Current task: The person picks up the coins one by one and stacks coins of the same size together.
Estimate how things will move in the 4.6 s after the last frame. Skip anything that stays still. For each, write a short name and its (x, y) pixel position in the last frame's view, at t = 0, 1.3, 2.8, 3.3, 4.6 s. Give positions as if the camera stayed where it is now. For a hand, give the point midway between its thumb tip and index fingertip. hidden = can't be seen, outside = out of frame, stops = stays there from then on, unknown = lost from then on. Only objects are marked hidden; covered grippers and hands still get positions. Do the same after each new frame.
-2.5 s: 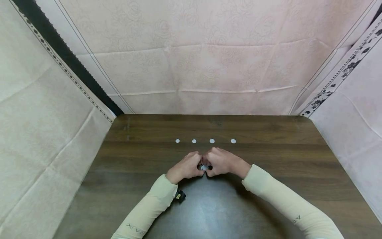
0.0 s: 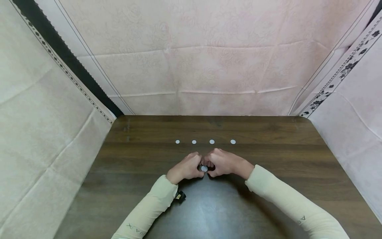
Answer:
medium silver coin: (212, 141) (212, 141) (211, 141) (211, 141) (214, 150)
right hand: (206, 170) (213, 144) (211, 143) (212, 144) (214, 151)

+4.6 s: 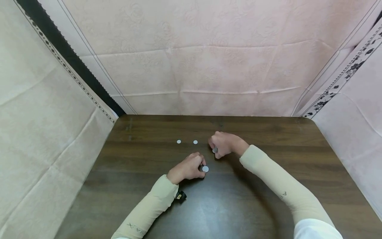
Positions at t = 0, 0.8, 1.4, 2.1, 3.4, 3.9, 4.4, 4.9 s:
medium silver coin: (215, 150) (216, 162) (220, 167) stops
left hand: (203, 171) (203, 170) (203, 170) (208, 170) (215, 173) stops
right hand: (215, 152) (217, 163) (221, 168) (221, 170) (223, 167) (234, 147) (235, 142) (235, 143)

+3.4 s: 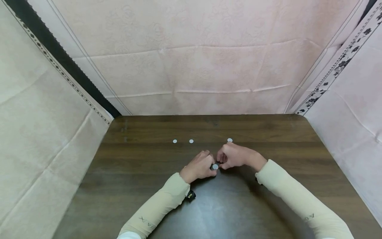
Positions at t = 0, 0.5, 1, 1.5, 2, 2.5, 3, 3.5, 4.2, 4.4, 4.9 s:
medium silver coin: (230, 140) (230, 140) (230, 140) (230, 140) (227, 140) (226, 140) (230, 141) (229, 147) (223, 153) (223, 155) (220, 161)
right hand: (219, 165) (229, 145) (230, 140) (230, 142) (230, 142) (227, 141) (230, 143) (229, 149) (223, 155) (222, 157) (219, 163)

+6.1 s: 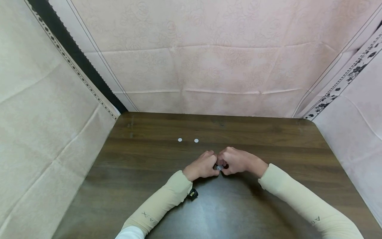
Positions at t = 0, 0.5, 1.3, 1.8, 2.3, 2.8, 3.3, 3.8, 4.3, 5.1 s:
small silver coin: (180, 139) (180, 139) (180, 139) (180, 139) (180, 139) (180, 139) (180, 139) (180, 140) (180, 142) (178, 150)
left hand: (214, 171) (214, 170) (214, 171) (213, 165) (187, 141) (177, 139) (178, 141) (178, 142) (178, 143) (176, 151)

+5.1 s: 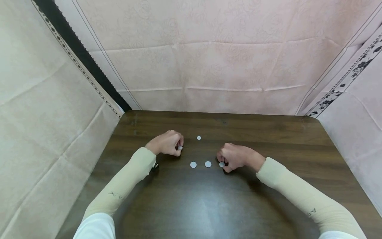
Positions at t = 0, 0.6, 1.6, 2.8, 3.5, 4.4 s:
small silver coin: (180, 147) (182, 159) (179, 164) stops
left hand: (179, 148) (180, 160) (178, 165) stops
right hand: (223, 165) (223, 166) (221, 165) (200, 139) (200, 138) (198, 141)

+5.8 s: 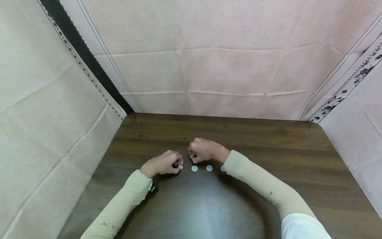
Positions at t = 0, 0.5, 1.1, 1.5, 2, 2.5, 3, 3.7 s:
small silver coin: (192, 156) (184, 165) (181, 167) stops
right hand: (191, 158) (187, 167) (181, 168) stops

